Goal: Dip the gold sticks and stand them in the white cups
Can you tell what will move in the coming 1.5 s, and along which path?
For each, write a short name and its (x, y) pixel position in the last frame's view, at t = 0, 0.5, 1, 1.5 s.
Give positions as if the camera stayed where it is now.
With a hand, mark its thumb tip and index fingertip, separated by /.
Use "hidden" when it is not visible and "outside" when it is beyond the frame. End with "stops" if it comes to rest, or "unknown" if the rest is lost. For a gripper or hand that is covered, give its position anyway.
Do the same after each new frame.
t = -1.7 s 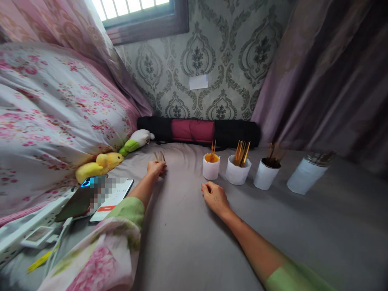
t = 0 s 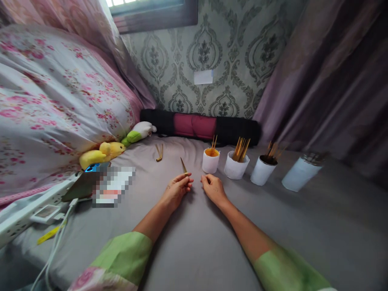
gold stick: (184, 167) (188, 170) (194, 170) (201, 175)
left hand: (191, 179)/(192, 175) (195, 188)/(196, 182) (198, 192)/(201, 186) (203, 196)/(208, 191)
right hand: (203, 176)/(201, 181) (203, 175)/(200, 181) (202, 171)/(199, 179) (203, 168)/(200, 175)

